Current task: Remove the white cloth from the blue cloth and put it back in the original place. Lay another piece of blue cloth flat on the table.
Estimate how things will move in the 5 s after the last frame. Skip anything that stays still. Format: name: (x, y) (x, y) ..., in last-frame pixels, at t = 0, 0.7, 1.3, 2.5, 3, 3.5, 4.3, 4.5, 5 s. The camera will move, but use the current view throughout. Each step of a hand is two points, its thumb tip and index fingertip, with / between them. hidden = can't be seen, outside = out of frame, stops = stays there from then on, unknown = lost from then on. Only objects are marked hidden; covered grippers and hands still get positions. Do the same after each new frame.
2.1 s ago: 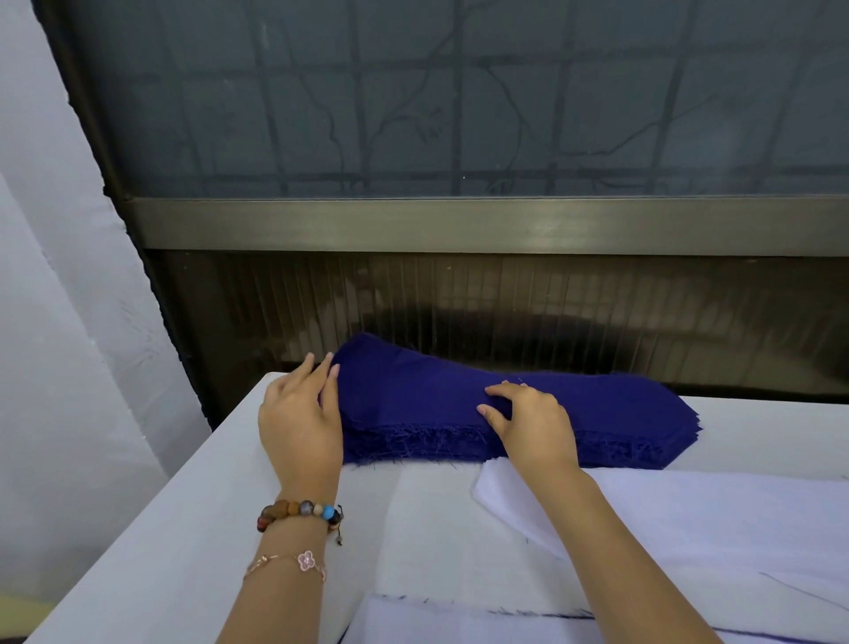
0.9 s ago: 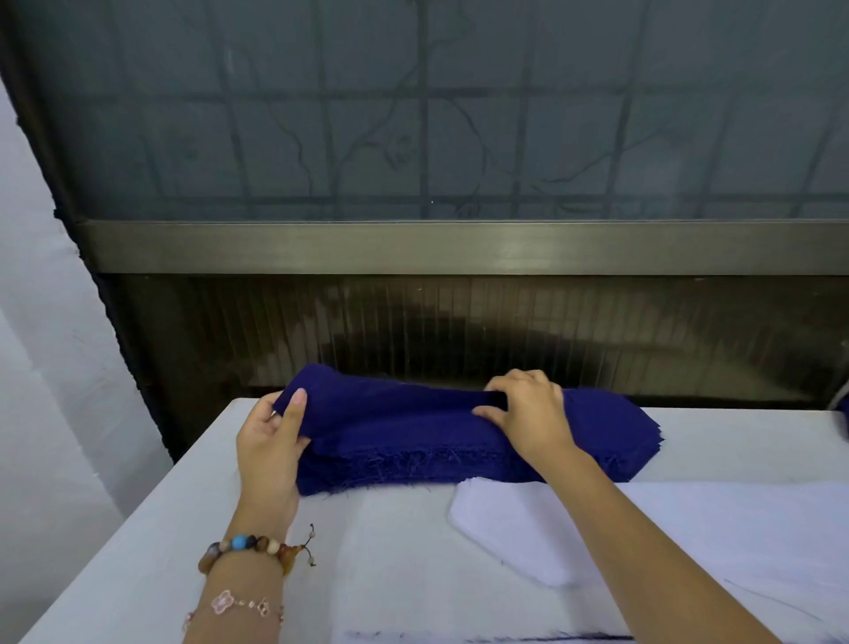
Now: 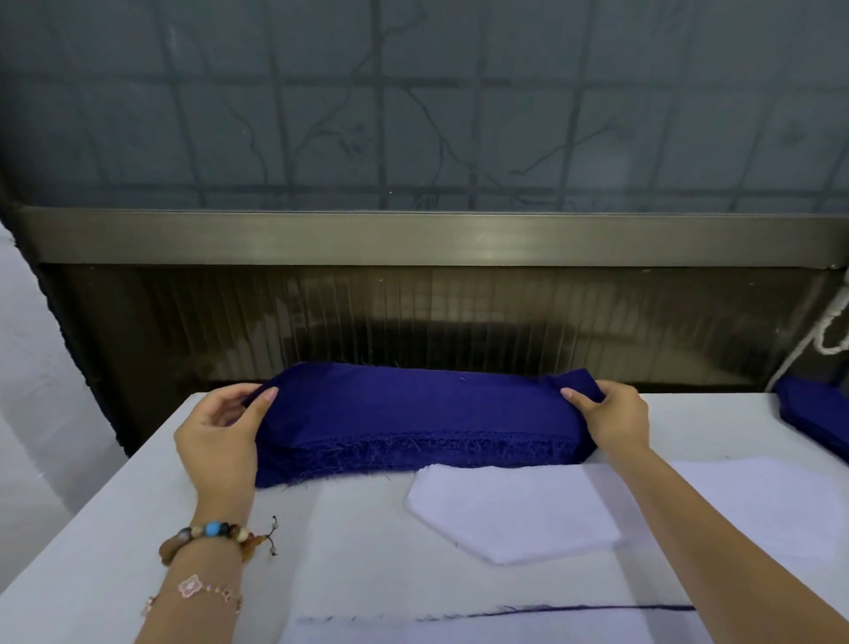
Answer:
blue cloth strip: (424, 402) (422, 397) (449, 414) (510, 606) (502, 614) (508, 616) (513, 618) (514, 617) (516, 624)
left hand: (272, 392)/(259, 382) (262, 392)/(236, 370) (274, 427)/(265, 424) outside outside outside outside outside outside
right hand: (567, 385)/(573, 392) (591, 380)/(593, 401) (664, 386)/(670, 410) (836, 599)/outside (831, 631)/(836, 630) (846, 623)/(842, 627) (844, 621)/(820, 617) (804, 625)/(817, 620) (732, 625)/(731, 623)

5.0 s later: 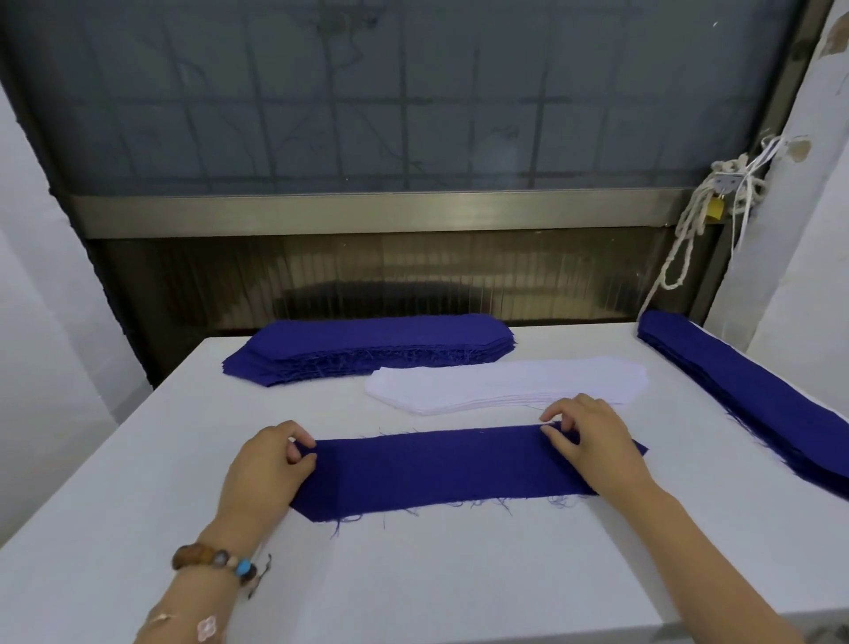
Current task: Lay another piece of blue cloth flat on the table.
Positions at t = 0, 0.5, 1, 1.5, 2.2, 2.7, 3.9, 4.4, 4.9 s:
left hand: (306, 458)/(312, 452) (355, 399)/(359, 403) (307, 338)/(297, 327) (290, 334)/(263, 323) (271, 324)/(270, 292) (271, 322)/(272, 309) (269, 333)/(256, 315) (275, 333)/(277, 320) (278, 335)/(278, 320)
right hand: (546, 428)/(545, 426) (407, 399)/(402, 401) (358, 334)/(352, 330) (352, 338)/(359, 328) (352, 339)/(358, 294) (351, 337)/(357, 311) (490, 327)/(502, 339) (499, 322)/(500, 329) (516, 318)/(514, 321)

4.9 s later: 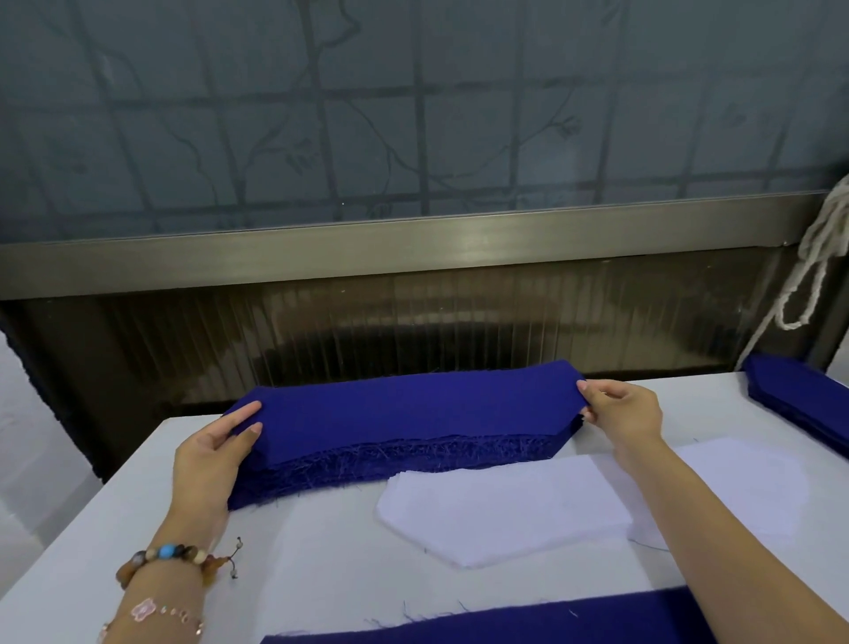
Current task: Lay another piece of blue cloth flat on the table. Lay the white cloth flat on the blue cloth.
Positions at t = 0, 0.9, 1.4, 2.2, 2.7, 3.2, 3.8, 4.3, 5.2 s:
blue cloth strip: (409, 406) (481, 499) (522, 623) outside outside outside outside outside outside
left hand: (253, 424)/(255, 400) (243, 533)/(243, 493) outside/(263, 624) outside outside outside outside outside (347, 576)/(360, 575)
right hand: (582, 380)/(581, 386) (715, 453)/(717, 465) (811, 567)/(819, 594) (819, 608)/(816, 620) (805, 599)/(821, 613) (824, 614)/(814, 584) (825, 616)/(797, 594) (806, 610)/(783, 599) (763, 563)/(759, 576)

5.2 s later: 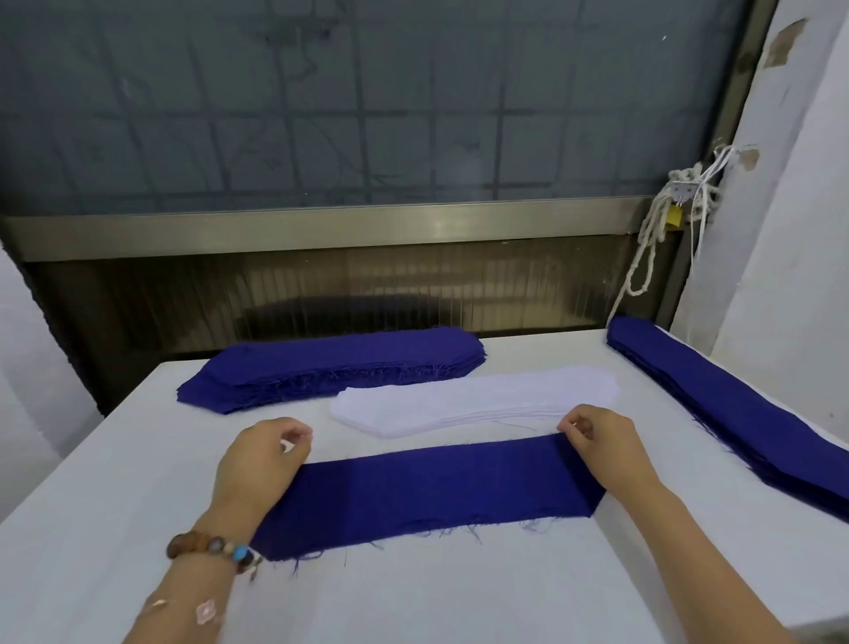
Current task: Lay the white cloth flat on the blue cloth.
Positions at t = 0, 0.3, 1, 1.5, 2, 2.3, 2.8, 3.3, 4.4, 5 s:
left hand: (305, 436)/(314, 436) (378, 391)/(371, 373) (379, 389)/(359, 370) (357, 388)/(349, 383) (349, 388)/(347, 384) (360, 387)/(359, 383) (365, 381)/(369, 379) (368, 373)/(375, 370) (353, 385)/(364, 377) (355, 393)/(357, 378)
right hand: (567, 425)/(563, 433) (500, 384)/(498, 382) (441, 395)/(445, 386) (441, 395)/(445, 385) (441, 394)/(445, 384) (443, 393)/(446, 384) (443, 392)/(447, 377) (432, 389)/(431, 371) (590, 375)/(594, 375) (597, 362)/(607, 380)

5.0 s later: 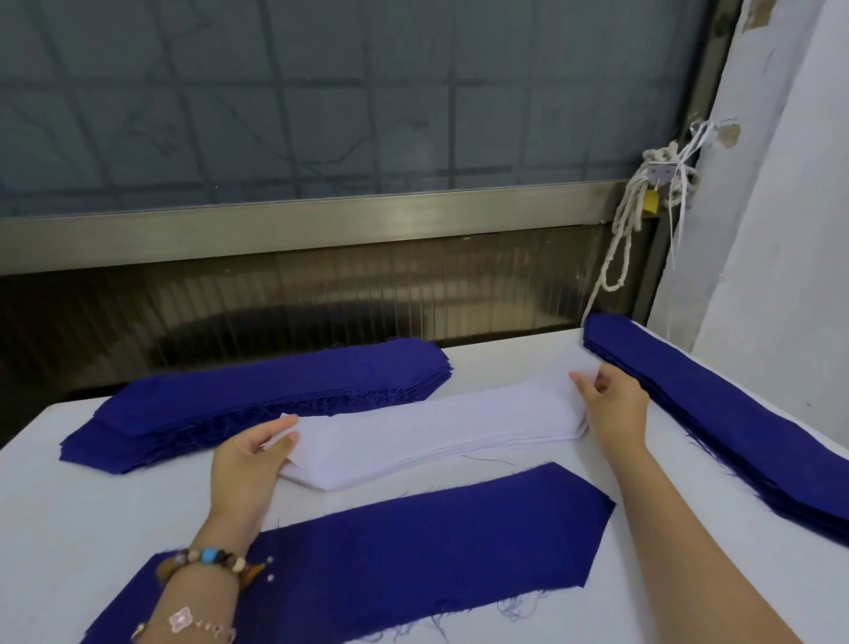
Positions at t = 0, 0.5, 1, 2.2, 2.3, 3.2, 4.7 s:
white cloth strip: (435, 424) (394, 428) (376, 489) (374, 546) (374, 548) (371, 549) (370, 554)
left hand: (292, 432)/(294, 413) (218, 440)/(219, 413) (151, 519)/(158, 490) (146, 593)/(152, 559) (145, 592)/(153, 557) (130, 591)/(135, 560) (192, 531)/(206, 531)
right hand: (576, 373)/(590, 394) (554, 379)/(566, 404) (563, 434)/(592, 468) (560, 469)/(592, 499) (559, 473)/(582, 489) (573, 479)/(578, 482) (542, 453)/(537, 458)

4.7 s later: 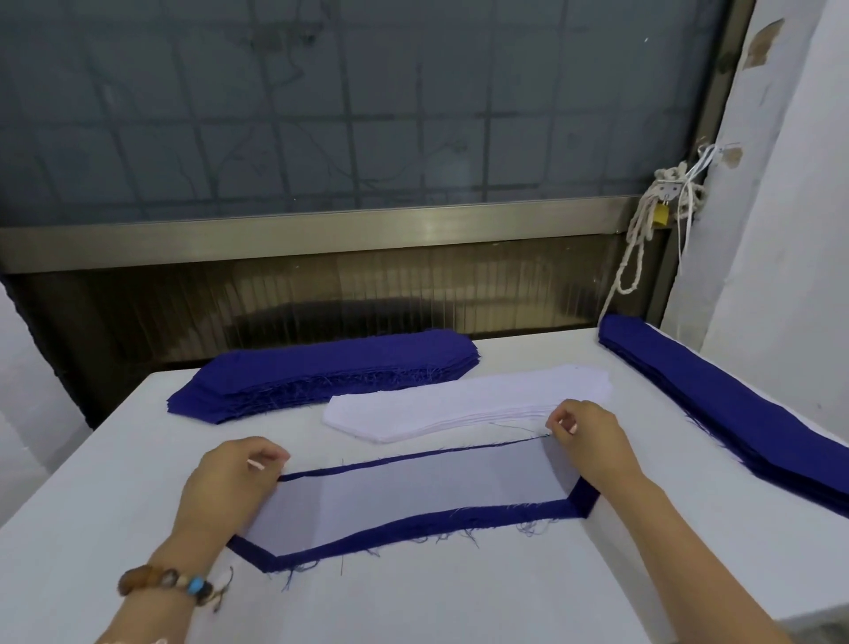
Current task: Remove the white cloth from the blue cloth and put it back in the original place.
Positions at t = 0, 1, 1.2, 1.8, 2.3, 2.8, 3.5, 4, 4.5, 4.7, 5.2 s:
left hand: (279, 463)/(291, 461) (388, 402)/(361, 386) (385, 400)/(366, 383) (365, 401)/(365, 403) (357, 391)/(355, 387) (369, 387)/(380, 383) (362, 389)/(367, 384) (362, 389)/(367, 389) (362, 389)/(365, 390) (362, 390)/(363, 390) (349, 390)/(360, 400)
right hand: (556, 422)/(552, 426) (450, 401)/(457, 393) (450, 402)/(457, 393) (452, 401)/(460, 400) (452, 401)/(460, 400) (453, 394)/(459, 382) (455, 387)/(461, 376) (525, 376)/(539, 370) (568, 371)/(588, 364) (574, 370)/(603, 378) (590, 369)/(607, 384)

